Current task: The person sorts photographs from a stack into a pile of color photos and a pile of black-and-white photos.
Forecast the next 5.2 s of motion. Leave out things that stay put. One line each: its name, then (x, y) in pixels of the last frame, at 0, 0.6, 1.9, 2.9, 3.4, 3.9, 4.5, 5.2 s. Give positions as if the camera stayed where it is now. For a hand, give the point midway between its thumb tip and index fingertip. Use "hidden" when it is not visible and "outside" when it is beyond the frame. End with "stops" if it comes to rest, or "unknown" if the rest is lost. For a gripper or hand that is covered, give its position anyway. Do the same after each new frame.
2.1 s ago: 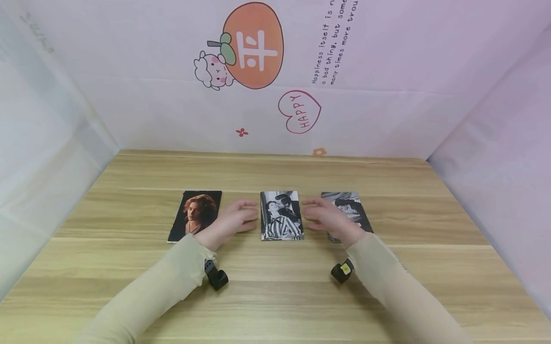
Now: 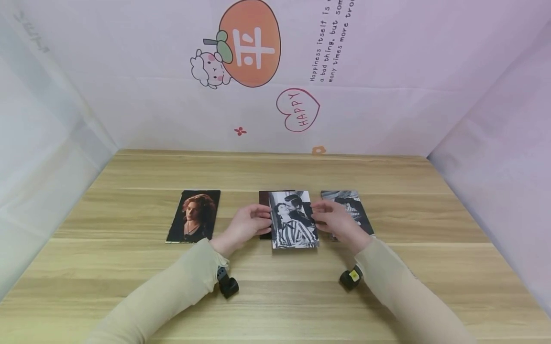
black-and-white photo of couple with striped shirt: (294, 219) (314, 219) (348, 213) stops
left hand: (277, 217) (299, 215) (331, 211) (333, 213) (332, 212) (329, 211) (315, 211) (287, 207)
right hand: (316, 210) (336, 212) (368, 207) (367, 210) (367, 209) (366, 209) (347, 211) (322, 211)

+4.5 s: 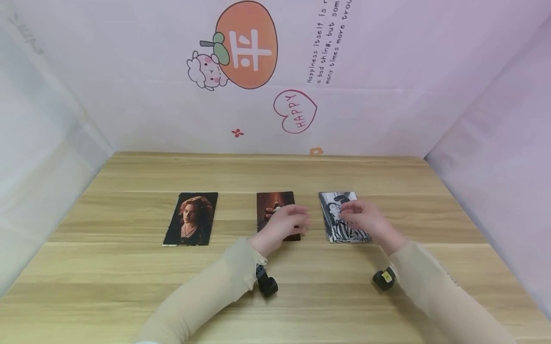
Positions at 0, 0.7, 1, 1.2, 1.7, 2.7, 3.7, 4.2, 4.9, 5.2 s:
dark red color photo of a figure: (277, 214) (277, 214) (277, 214) (277, 214) (277, 214) (276, 216) (265, 213) (246, 214) (212, 214) (202, 216)
left hand: (313, 213) (285, 208) (277, 210) (268, 210) (252, 208) (258, 208) (250, 210) (229, 208) (197, 209) (187, 211)
right hand: (345, 212) (320, 212) (312, 216) (308, 216) (306, 213) (301, 210) (292, 209) (273, 210) (241, 205) (231, 207)

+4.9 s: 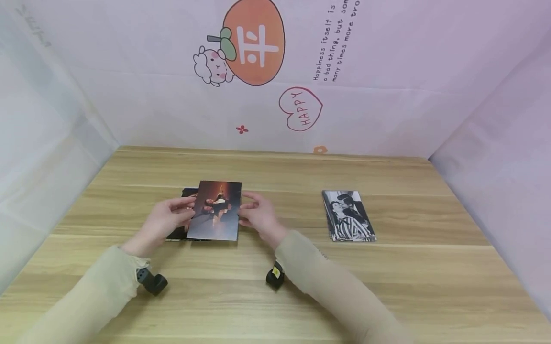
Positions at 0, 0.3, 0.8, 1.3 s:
dark red color photo of a figure: (216, 210) (207, 212) (198, 213) (195, 214)
left hand: (200, 205) (191, 208) (183, 209) (180, 210)
right hand: (245, 202) (235, 204) (226, 206) (222, 209)

